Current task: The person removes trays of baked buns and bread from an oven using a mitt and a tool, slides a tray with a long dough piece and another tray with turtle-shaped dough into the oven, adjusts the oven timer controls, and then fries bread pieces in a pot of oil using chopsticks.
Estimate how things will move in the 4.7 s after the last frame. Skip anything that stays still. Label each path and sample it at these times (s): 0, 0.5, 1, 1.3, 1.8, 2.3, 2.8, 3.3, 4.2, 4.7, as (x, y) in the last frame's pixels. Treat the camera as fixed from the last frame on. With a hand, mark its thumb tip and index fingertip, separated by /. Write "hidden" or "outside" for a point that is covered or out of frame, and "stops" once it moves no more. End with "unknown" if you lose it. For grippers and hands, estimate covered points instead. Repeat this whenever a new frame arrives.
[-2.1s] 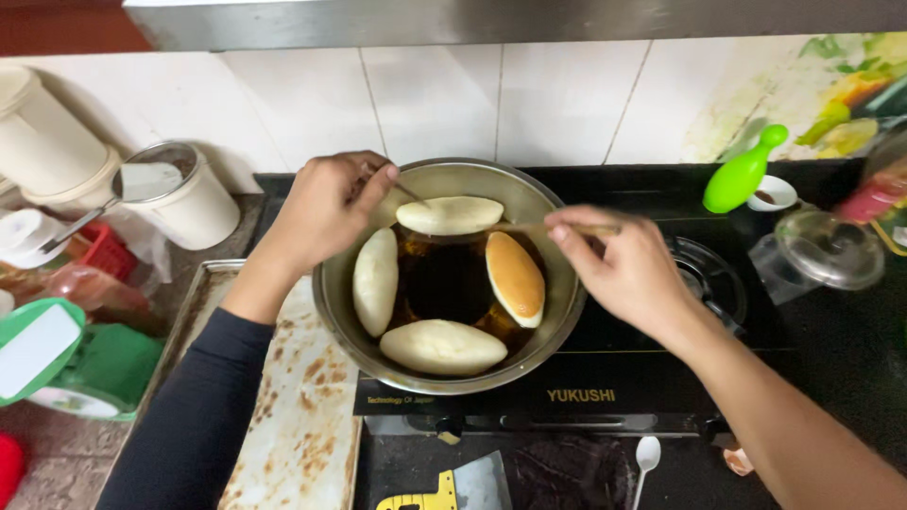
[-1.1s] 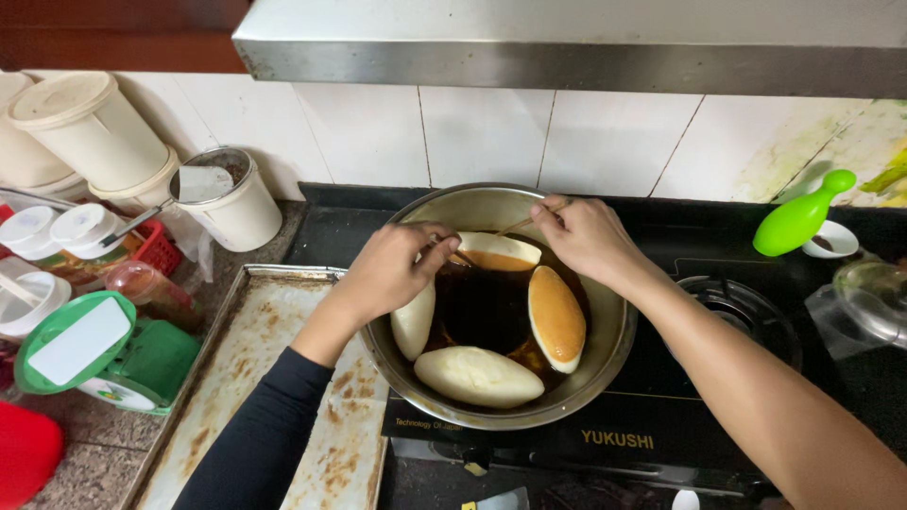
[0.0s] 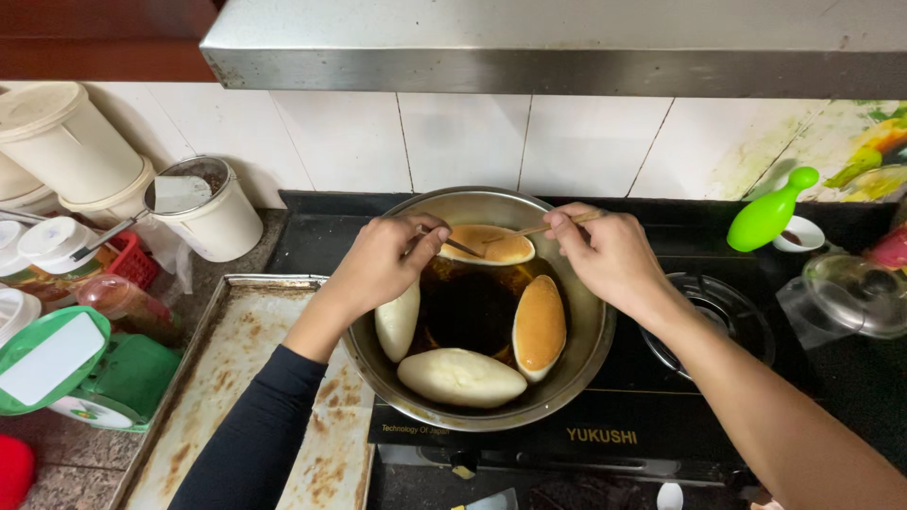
wooden chopstick: (448, 241) (443, 235) (449, 194) (451, 194) (456, 202) (502, 188) (507, 186) (494, 196) (475, 199) (485, 197)
wooden chopstick: (540, 229) (528, 244) stops
left hand: (442, 235)/(443, 231) (442, 222)/(436, 232) (453, 150)/(440, 170) (456, 147)/(440, 170) (472, 159)/(452, 184) (521, 159)/(499, 182) (528, 169)/(505, 187) (511, 178)/(497, 189) (485, 181)/(474, 190) (497, 178)/(483, 188)
right hand: (554, 219)/(551, 222) (539, 237)/(536, 236) (535, 237)/(534, 240) (534, 236)/(533, 242) (534, 238)/(533, 242) (538, 241)/(537, 245) (536, 240)/(537, 244) (536, 241)/(535, 245) (537, 240)/(539, 248) (537, 242)/(540, 254)

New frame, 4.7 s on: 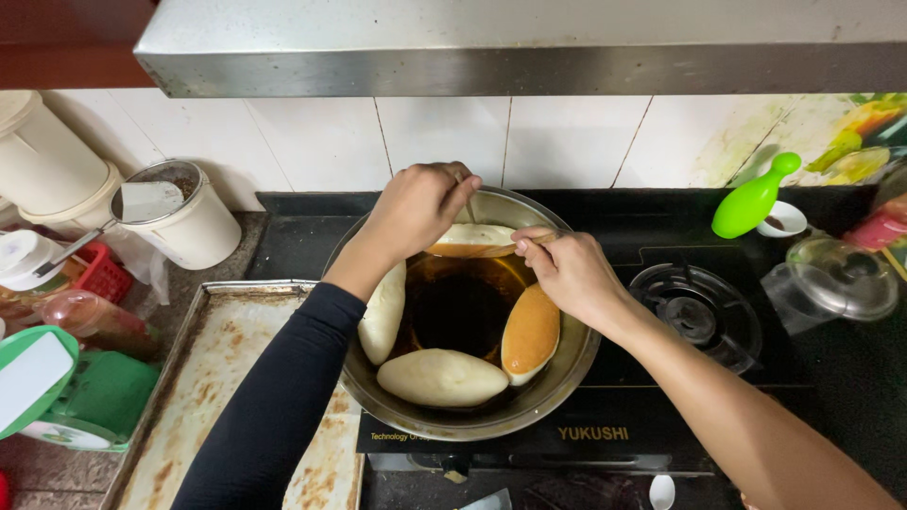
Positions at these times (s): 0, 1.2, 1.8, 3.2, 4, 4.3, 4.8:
wooden chopstick: (466, 200) (456, 200) (414, 207) (345, 356) (369, 345) (390, 327) (362, 323)
wooden chopstick: (513, 246) (524, 241) (524, 254) (469, 295) (471, 283) (470, 286) (514, 295)
oval bread piece: (469, 241) (464, 255) (469, 278) stops
oval bread piece: (381, 310) (381, 310) (381, 310) (407, 345) (424, 339) (433, 336) (424, 342)
left hand: (478, 181)/(464, 191) (462, 170)/(450, 182) (406, 185)/(398, 197) (341, 342)/(329, 347) (364, 335)/(361, 328) (381, 324)/(371, 319) (343, 315)/(338, 315)
right hand: (521, 244)/(526, 256) (539, 238)/(538, 239) (531, 252)/(530, 249) (478, 292)/(475, 280) (477, 279)/(477, 273) (468, 284)/(468, 277) (524, 286)/(515, 280)

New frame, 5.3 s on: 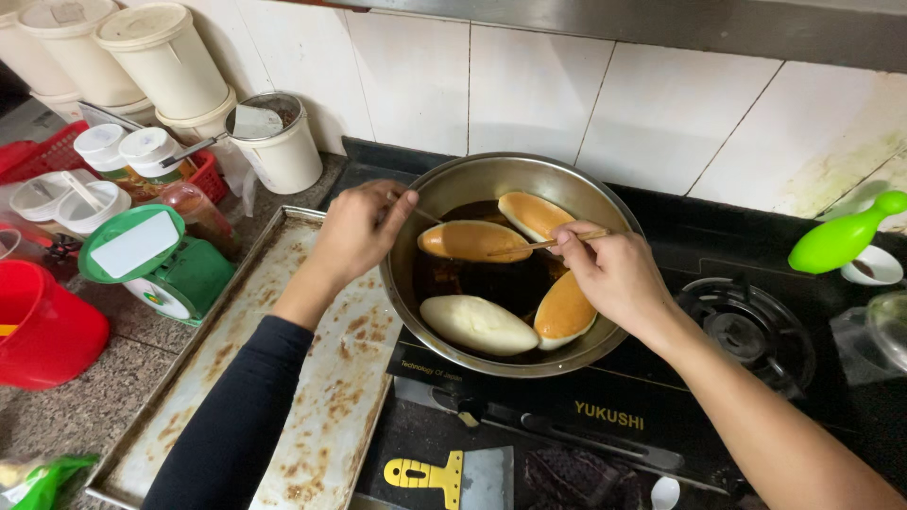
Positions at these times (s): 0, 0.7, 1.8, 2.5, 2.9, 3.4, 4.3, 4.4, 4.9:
wooden chopstick: (419, 211) (388, 233) (426, 198) (425, 173) (452, 154) (457, 159) (457, 171) stops
wooden chopstick: (550, 244) (517, 231) (501, 226) stops
oval bread piece: (475, 241) (441, 248) (436, 242) stops
left hand: (415, 196)/(403, 201) (383, 211)/(375, 221) (440, 140)/(419, 165) (436, 112)/(417, 141) (474, 83)/(453, 109) (480, 93)/(459, 118) (468, 159)/(447, 169) stops
right hand: (560, 236)/(557, 233) (528, 221)/(523, 220) (506, 213)/(506, 217) (507, 210)/(506, 215) (507, 208)/(507, 216) (507, 207)/(508, 217) (504, 208)/(506, 222) stops

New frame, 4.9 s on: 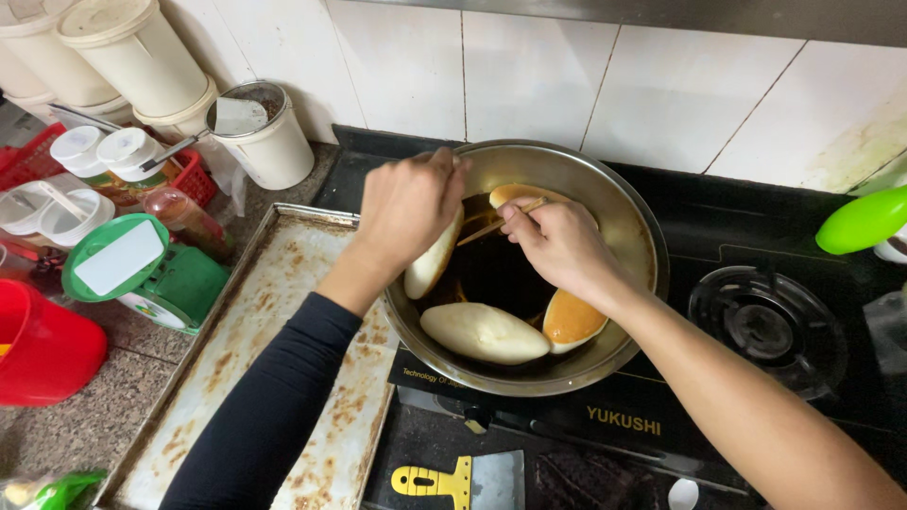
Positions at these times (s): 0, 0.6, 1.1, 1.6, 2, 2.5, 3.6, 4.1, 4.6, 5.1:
wooden chopstick: (455, 176) (449, 180) (439, 186) (431, 193) (424, 197) (413, 210) (402, 318) (399, 307) (421, 313) (421, 297)
wooden chopstick: (500, 224) (498, 225) (497, 228) (499, 228) (506, 230) (524, 234) (606, 280) (617, 293) (594, 303) (579, 310)
oval bread piece: (432, 252) (433, 257) (434, 259) (438, 252) (437, 259) (445, 268) (434, 309) stops
oval bread piece: (485, 331) (485, 331) (485, 331) (485, 331) (485, 331) (485, 331) (481, 344) (487, 334) (495, 313) (491, 307)
left hand: (465, 160)/(443, 177) (461, 168)/(440, 186) (451, 166)/(430, 190) (463, 133)/(445, 152) (435, 136)/(421, 157) (417, 154)/(401, 173) (391, 261)/(389, 286) (381, 256)/(381, 278) (417, 282)/(412, 297) (410, 265)/(398, 282)
right hand: (503, 210)/(506, 225) (502, 212)/(507, 228) (501, 215)/(508, 233) (503, 216)/(509, 233) (514, 219)/(515, 228) (528, 227)/(525, 224) (623, 268)/(616, 270) (636, 284)/(624, 293) (608, 303)/(597, 291) (589, 305)/(582, 297)

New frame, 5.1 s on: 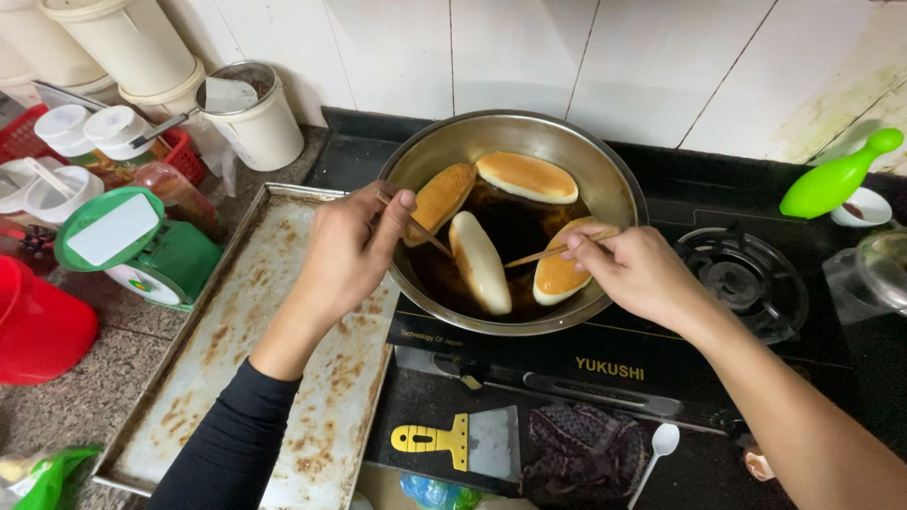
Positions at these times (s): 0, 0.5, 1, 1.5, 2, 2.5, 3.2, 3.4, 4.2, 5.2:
wooden chopstick: (419, 229) (421, 224) (409, 227) (433, 217) (437, 213) (456, 240) (436, 235) (418, 221) (431, 237) (439, 149)
wooden chopstick: (563, 249) (576, 238) (587, 223) (576, 235) (581, 234) (635, 241) (565, 211) (554, 215) (555, 227) (569, 225)
oval bread piece: (480, 262) (484, 266) (485, 258) (476, 255) (470, 256) (476, 263) (478, 264) (477, 263) (475, 279) (467, 287)
left hand: (409, 196)/(397, 218) (410, 189)/(395, 211) (403, 189)/(392, 208) (430, 194)/(413, 206) (432, 195)/(421, 203) (444, 204)/(439, 226) (426, 196)/(418, 217) (404, 174)/(403, 198) (430, 191)/(413, 219) (448, 58)/(428, 90)
right hand: (571, 242)/(565, 240) (590, 228)/(582, 231) (602, 218)/(598, 222) (587, 225)/(580, 234) (591, 221)/(576, 234) (657, 216)/(643, 240) (577, 198)/(571, 205) (561, 204)/(557, 210) (566, 211)/(560, 223) (589, 200)/(570, 222)

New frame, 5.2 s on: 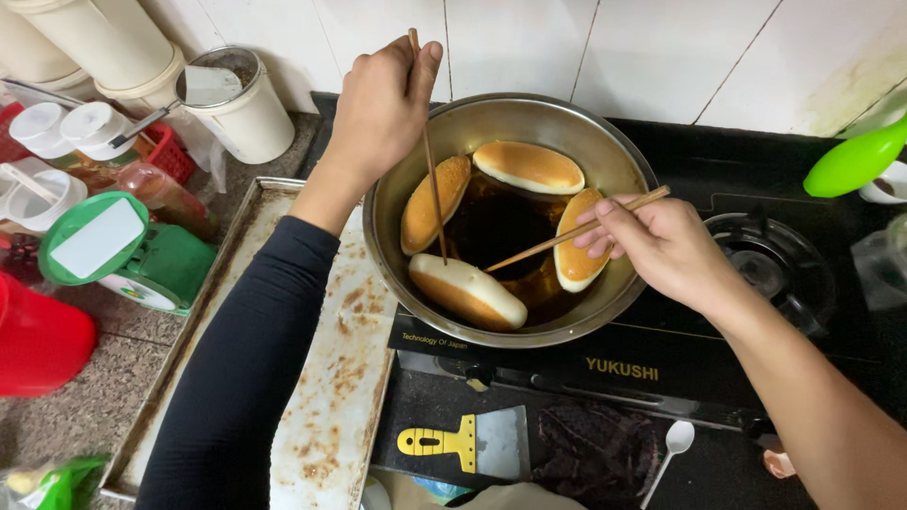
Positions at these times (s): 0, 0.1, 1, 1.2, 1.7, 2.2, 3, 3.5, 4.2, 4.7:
wooden chopstick: (429, 150) (432, 150) (497, 150) (514, 170) (512, 203) (491, 180) (482, 179) (486, 178) (483, 179) (451, 152)
wooden chopstick: (578, 231) (578, 230) (577, 229) (575, 230) (573, 228) (576, 236) (597, 256) (560, 269) (567, 261) (577, 266)
left hand: (435, 45)/(415, 83) (443, 45)/(418, 83) (530, 56)/(499, 92) (561, 80)/(523, 111) (565, 131)/(539, 148) (521, 117)/(494, 136) (505, 112)/(488, 143) (510, 113)/(488, 146) (504, 117)/(483, 146) (450, 80)/(440, 116)
right hand: (601, 203)/(579, 226) (601, 204)/(580, 226) (602, 201)/(580, 225) (601, 202)/(579, 226) (601, 202)/(578, 225) (599, 213)/(581, 240) (624, 238)/(598, 248) (585, 250)/(566, 256) (593, 244)/(572, 251) (606, 248)/(587, 249)

